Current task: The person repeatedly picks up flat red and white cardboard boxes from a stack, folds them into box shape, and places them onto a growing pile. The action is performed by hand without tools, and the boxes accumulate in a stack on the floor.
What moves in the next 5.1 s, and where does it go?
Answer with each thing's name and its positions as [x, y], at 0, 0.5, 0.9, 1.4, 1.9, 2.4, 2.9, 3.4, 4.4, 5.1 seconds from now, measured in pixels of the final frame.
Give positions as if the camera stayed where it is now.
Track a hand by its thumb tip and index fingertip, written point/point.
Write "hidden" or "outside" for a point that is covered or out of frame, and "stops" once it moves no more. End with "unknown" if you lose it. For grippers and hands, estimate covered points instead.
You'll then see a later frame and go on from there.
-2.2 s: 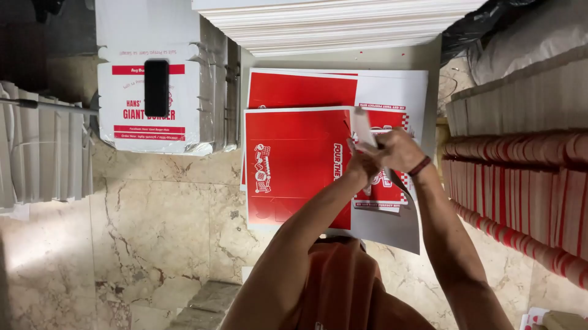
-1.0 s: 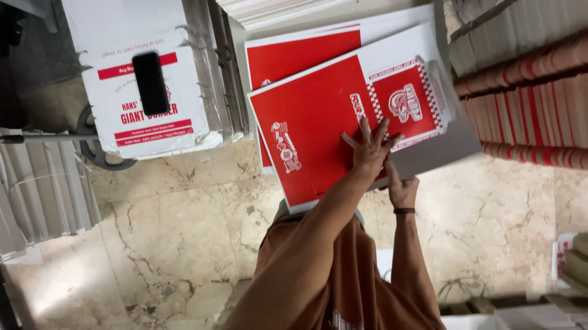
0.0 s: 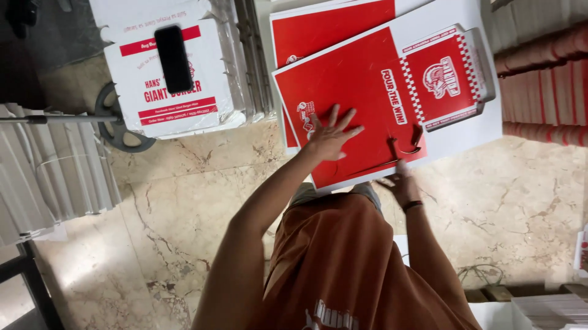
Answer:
red and white die-cut box blanks: [386, 92] [399, 89] [396, 93] [391, 83] [395, 88] [414, 140] [364, 104] [364, 100] [378, 96] [374, 86]
left hand: [343, 156]/[361, 129] [353, 166]/[371, 123] [343, 151]/[365, 121] [318, 128]/[352, 100] [328, 81]/[315, 53] [354, 199]/[354, 195] [415, 166]/[419, 167] [433, 156]/[439, 121] [426, 145]/[442, 109] [421, 129]/[452, 108]
right hand: [398, 159]/[393, 165] [364, 158]/[368, 167] [354, 155]/[365, 169] [336, 186]/[342, 177] [372, 159]/[371, 162] [483, 196]/[484, 191] [436, 34]/outside [452, 149]/[438, 152] [451, 135]/[450, 148] [445, 135]/[446, 151]

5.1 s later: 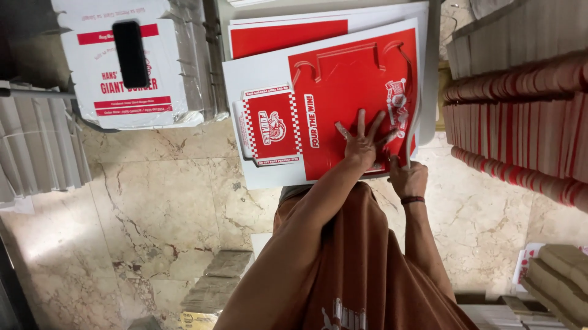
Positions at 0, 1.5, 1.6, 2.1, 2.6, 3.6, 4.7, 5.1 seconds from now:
red and white die-cut box blanks: [323, 108] [334, 117] [331, 114] [336, 109] [346, 121] [332, 123] [323, 123] [323, 123]
red and white cardboard offcut frame: hidden hidden hidden hidden hidden [327, 117] [304, 65] [324, 118]
left hand: [370, 150]/[398, 135] [321, 163]/[339, 130] [322, 164]/[339, 130] [322, 155]/[340, 131] [322, 154]/[329, 121] [281, 186]/[287, 161] [149, 119]/[152, 90] [170, 131]/[180, 126]
right hand: [391, 158]/[391, 173] [321, 165]/[319, 191] [321, 163]/[313, 186] [328, 169]/[326, 178] [318, 175]/[326, 177] [418, 167]/[403, 138] unknown

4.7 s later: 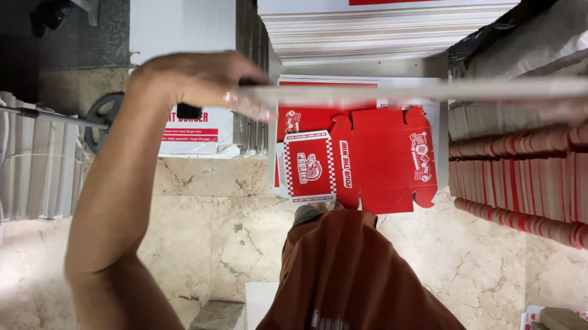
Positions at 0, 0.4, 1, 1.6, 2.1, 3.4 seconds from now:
red and white cardboard offcut frame: [404, 93] [384, 148] [353, 152] [347, 154] [344, 152] [351, 153]
left hand: [270, 123]/[261, 105] [272, 138]/[265, 140] [281, 214]/[291, 183] [277, 160]/[267, 155] [271, 160]/[270, 160] [271, 158]/[268, 160]

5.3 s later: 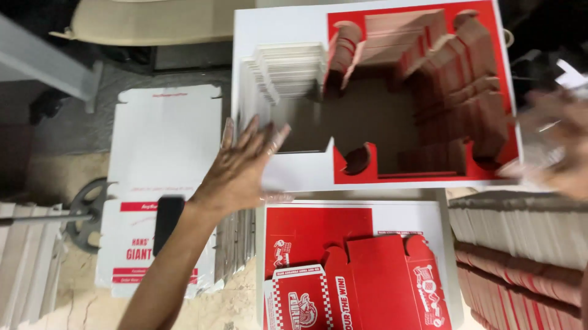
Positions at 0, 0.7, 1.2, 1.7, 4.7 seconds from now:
red and white die-cut box blanks: [360, 289] [360, 289] [351, 293] [341, 319] hidden
red and white cardboard offcut frame: [375, 96] [381, 143] stops
left hand: [292, 203]/[286, 124] [272, 217]/[229, 173] [287, 304]/[260, 280] [256, 309]/[253, 285] [391, 302]/[388, 281]

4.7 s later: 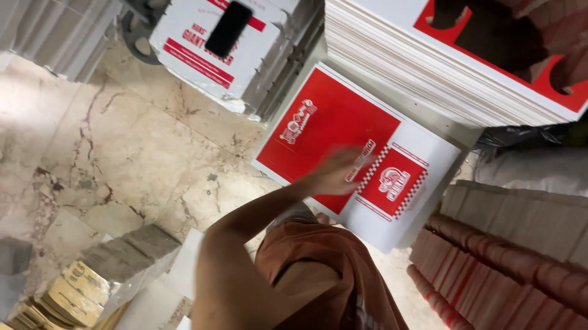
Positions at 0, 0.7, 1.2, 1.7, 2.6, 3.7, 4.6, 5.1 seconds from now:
bundle of red and white printed sheets: [354, 154] [365, 152] [360, 156] [359, 156] [359, 156] [358, 156] [339, 169] [336, 175]
left hand: [362, 183]/[373, 160] [281, 171]/[280, 138] [278, 154]/[272, 136] [282, 146]/[279, 120] [284, 149]/[282, 123] [274, 141]/[277, 120] [252, 164]/[254, 150] [243, 170]/[249, 151]

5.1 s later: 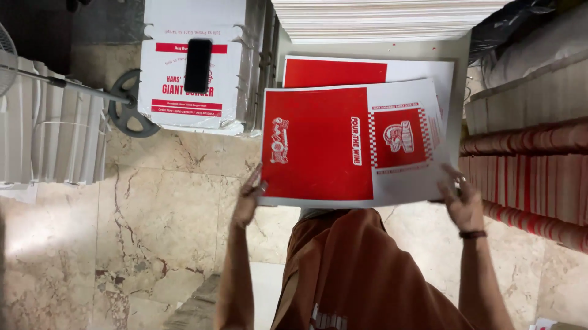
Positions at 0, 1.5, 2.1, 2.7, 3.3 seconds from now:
bundle of red and white printed sheets: [351, 142] [373, 75] [370, 72] [365, 65] [369, 62]
left hand: [267, 179]/[263, 160] [236, 21]/[231, 56] [344, 70]/[328, 67] [334, 60]/[327, 58] [348, 47]/[323, 40]
right hand: [439, 180]/[450, 165] [543, 8]/[531, 32] [431, 88]/[421, 107] [384, 115]/[404, 106] unknown

